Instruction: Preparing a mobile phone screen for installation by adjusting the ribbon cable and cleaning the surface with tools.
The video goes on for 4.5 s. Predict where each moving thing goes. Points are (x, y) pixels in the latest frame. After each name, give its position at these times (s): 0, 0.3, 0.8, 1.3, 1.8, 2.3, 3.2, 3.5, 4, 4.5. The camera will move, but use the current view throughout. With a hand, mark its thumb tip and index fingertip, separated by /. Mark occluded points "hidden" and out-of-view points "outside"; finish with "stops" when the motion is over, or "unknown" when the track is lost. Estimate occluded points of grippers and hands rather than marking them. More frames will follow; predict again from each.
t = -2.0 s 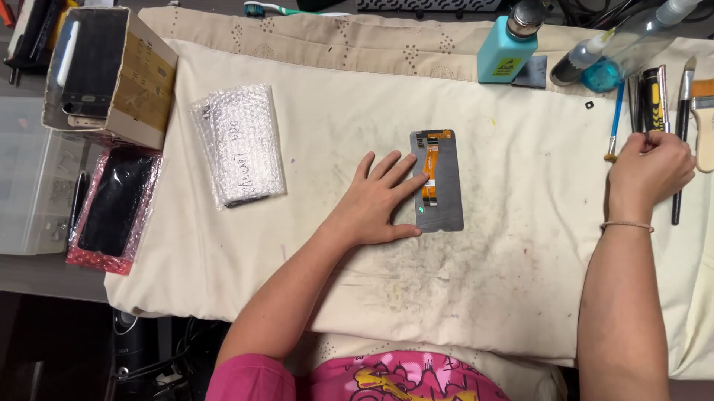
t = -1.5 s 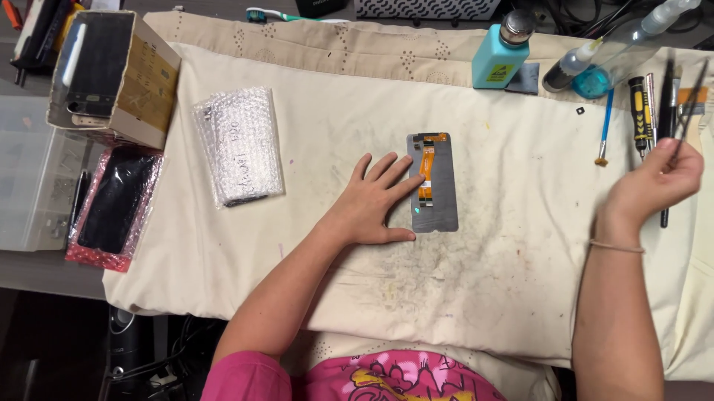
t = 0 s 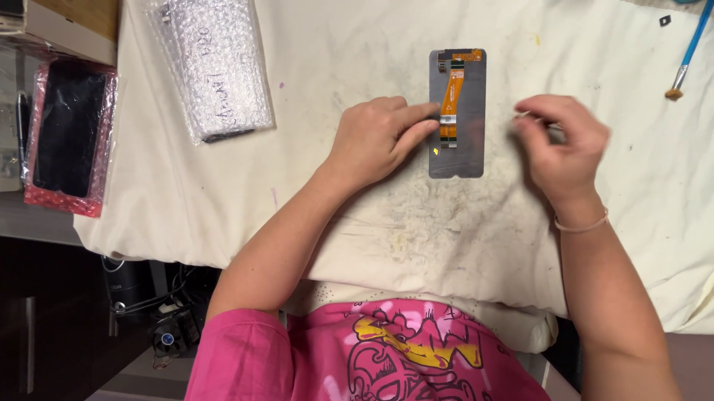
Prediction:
straight dark tweezers with flat grey handle: hidden (425, 117) (425, 122) (420, 118) (412, 112) (424, 120) (387, 118) (386, 119) (383, 114) (394, 112)
black curved-tip tweezers: (538, 119) (513, 128) (506, 128) (499, 125) (501, 124) (505, 126) (552, 118) (573, 62) (525, 104) (509, 115)
phone screen's orange ribbon cable: (451, 102) (451, 100) (450, 102) (449, 102) (450, 101) (449, 102) (450, 99) (452, 96) (449, 85) (448, 82)
left hand: (430, 123)/(436, 109) (420, 118)/(428, 114) (417, 116)/(420, 120) (414, 115)/(423, 111) (406, 115)/(413, 113) (422, 118)/(421, 116) (449, 175)/(430, 117) (449, 178)/(430, 116) (441, 165)/(431, 105) (452, 163)/(435, 106)
right hand: (519, 112)/(522, 108) (484, 136)/(474, 132) (485, 129)/(468, 128) (484, 121)/(472, 119) (487, 120)/(473, 117) (486, 120)/(470, 118) (578, 95)/(584, 80) (560, 121)/(541, 66) (498, 78)/(505, 70) (470, 106)/(483, 96)

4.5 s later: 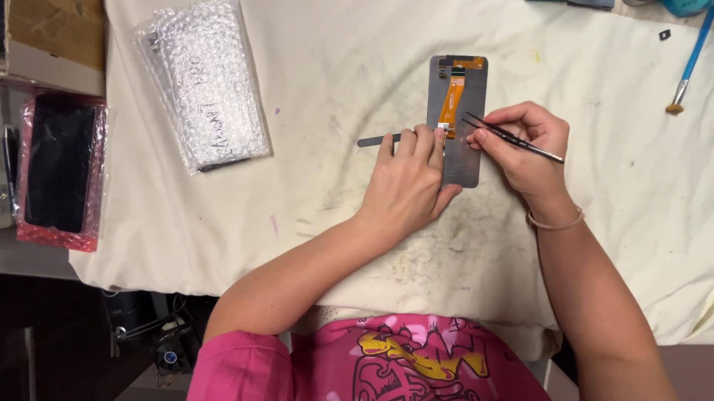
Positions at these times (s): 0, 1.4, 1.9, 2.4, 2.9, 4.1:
left hand: (457, 188)/(438, 132) (474, 188)/(437, 133) stops

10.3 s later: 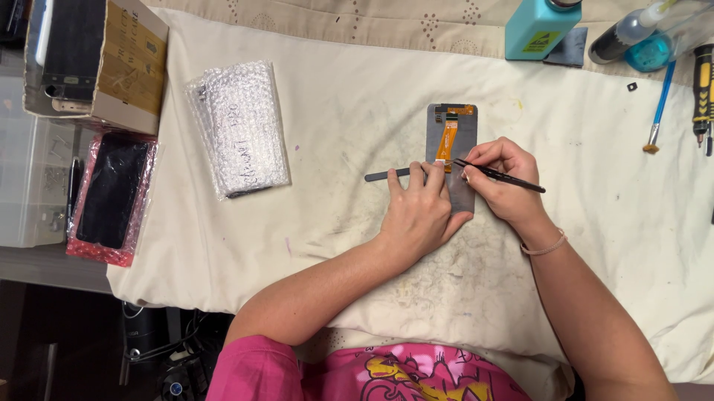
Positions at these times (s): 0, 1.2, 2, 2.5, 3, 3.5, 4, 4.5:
left hand: (470, 212)/(436, 167) (470, 212)/(436, 166) (470, 212)/(436, 167) (470, 212)/(435, 168) (470, 212)/(435, 167) (470, 215)/(436, 168) (422, 175)/(427, 166) (414, 174)/(419, 179)

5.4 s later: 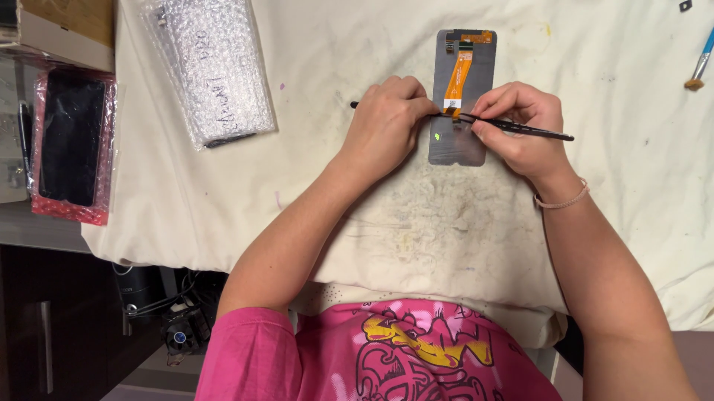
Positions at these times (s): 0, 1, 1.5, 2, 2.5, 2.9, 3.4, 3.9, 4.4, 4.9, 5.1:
straight dark tweezers with flat grey handle: (399, 109) (387, 101) stops
black curved-tip tweezers: (515, 127) (509, 114) (508, 113) (504, 115) (503, 115) (509, 118) (508, 115) (506, 117) stops
left hand: (418, 109)/(442, 109) (427, 121)/(432, 102) (432, 130)/(430, 109) (432, 135)/(429, 118) (436, 134)/(430, 116) (438, 136)/(433, 119) (433, 130)/(431, 113) stops
right hand: (474, 122)/(487, 120) (469, 105)/(479, 101) (469, 106)/(480, 100) (465, 109)/(478, 100) (466, 109)/(478, 99) (469, 110)/(481, 103) (471, 108)/(484, 101) (469, 109)/(482, 102) (463, 110)/(476, 105) stops

